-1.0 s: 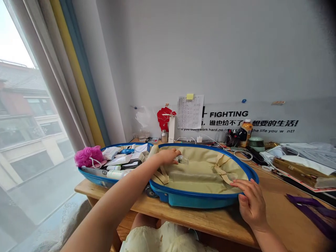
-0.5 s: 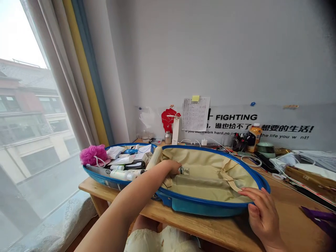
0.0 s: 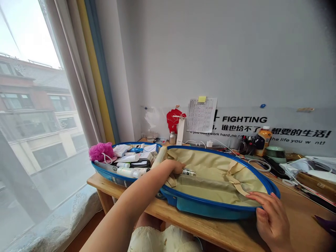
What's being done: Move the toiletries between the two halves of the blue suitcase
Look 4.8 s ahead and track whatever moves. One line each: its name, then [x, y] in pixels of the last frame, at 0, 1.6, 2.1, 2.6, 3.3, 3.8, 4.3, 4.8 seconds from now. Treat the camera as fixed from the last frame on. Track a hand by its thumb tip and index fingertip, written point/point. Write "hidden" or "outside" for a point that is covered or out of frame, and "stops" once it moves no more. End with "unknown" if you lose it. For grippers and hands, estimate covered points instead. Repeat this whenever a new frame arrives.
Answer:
white and pale green spray bottle: [129, 172] [191, 157] [185, 164] stops
toothpaste tube: [129, 158] [129, 158] [129, 158] [129, 158] [132, 153] [198, 154] [210, 170] [215, 175]
left hand: [188, 170]/[187, 166] [185, 162]/[186, 155] [183, 169]/[182, 165] [180, 164]/[181, 159] [130, 157]/[133, 152] [193, 151]/[189, 146] [203, 161]/[199, 160] [210, 164]/[207, 165]

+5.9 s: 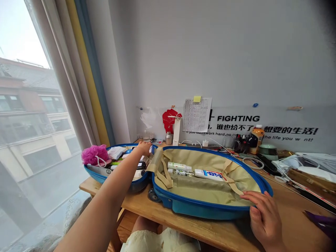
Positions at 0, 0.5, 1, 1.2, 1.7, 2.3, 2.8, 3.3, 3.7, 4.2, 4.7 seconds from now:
white box with blue curve: [151, 149] [193, 153] [219, 179] [232, 193] [229, 193] stops
long white carton: [140, 158] [140, 158] [140, 158] [140, 158] [140, 158] [140, 158] [140, 158] [142, 157] [147, 142] [206, 183] [197, 190]
left hand: [153, 152]/[152, 146] [192, 162]/[195, 146] unknown

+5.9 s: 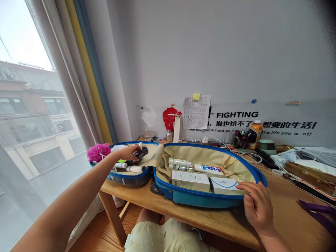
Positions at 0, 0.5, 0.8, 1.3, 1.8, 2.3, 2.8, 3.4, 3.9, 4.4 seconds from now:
black bottle: [139, 153] [178, 150] [193, 176] [200, 187] [196, 186] stops
cream bottle with dark tip: [136, 169] [136, 169] [136, 169] [136, 169] [136, 169] [136, 169] [136, 169] [136, 167] [159, 143] [183, 166]
left hand: [137, 160]/[140, 151] [178, 160]/[182, 141] [199, 185]/[199, 169] [196, 193]/[201, 185] [183, 189]/[188, 182] [175, 167]/[177, 166] [121, 159]/[125, 158] [134, 172]/[140, 165] [159, 149]/[160, 142] [185, 166]/[185, 164]

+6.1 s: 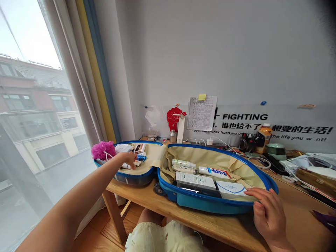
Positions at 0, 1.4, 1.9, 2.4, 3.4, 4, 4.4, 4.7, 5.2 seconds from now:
small white and orange box: [135, 162] [181, 157] [185, 160] stops
pack of cotton swabs: [140, 148] [140, 148] [140, 148] [140, 148] [143, 147] [232, 181] [233, 186] [231, 188] [231, 188]
left hand: [139, 167]/[136, 159] [183, 157]/[181, 154] [184, 162]/[184, 157] [179, 149]/[179, 145] [146, 147]/[139, 143] [232, 193]/[227, 170] [239, 197]/[234, 184] [194, 153]/[196, 151] [139, 161]/[137, 159]

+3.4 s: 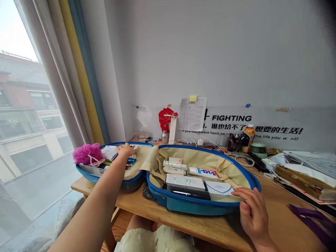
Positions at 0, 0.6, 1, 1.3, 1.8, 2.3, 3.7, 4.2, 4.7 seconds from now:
pack of cotton swabs: [132, 148] [219, 181] [221, 186] [219, 188] stops
small blue bottle: [131, 160] [131, 160] [131, 160] [131, 160] [131, 160] [131, 161] [198, 162] [199, 165] [201, 166]
left hand: [137, 149]/[129, 144] [220, 193]/[215, 170] [227, 196]/[222, 184] [184, 154]/[186, 152] [128, 163]/[126, 162] [132, 163]/[132, 158] [199, 155]/[196, 155] [205, 159]/[203, 158] [193, 147]/[192, 146]

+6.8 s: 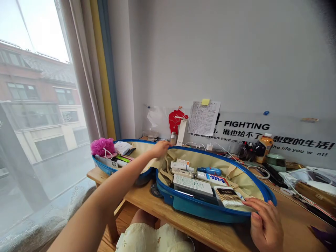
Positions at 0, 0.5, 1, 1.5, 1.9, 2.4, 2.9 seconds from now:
pink toothbrush with green label: [127, 157] [127, 157] [137, 158] [177, 157] [191, 181] [186, 179] [186, 179]
left hand: [167, 146]/[171, 147] [133, 163]/[133, 159] [132, 159]/[132, 157] [176, 157]/[176, 156] [186, 182]/[186, 178] [173, 157]/[177, 155] [122, 161]/[126, 159]

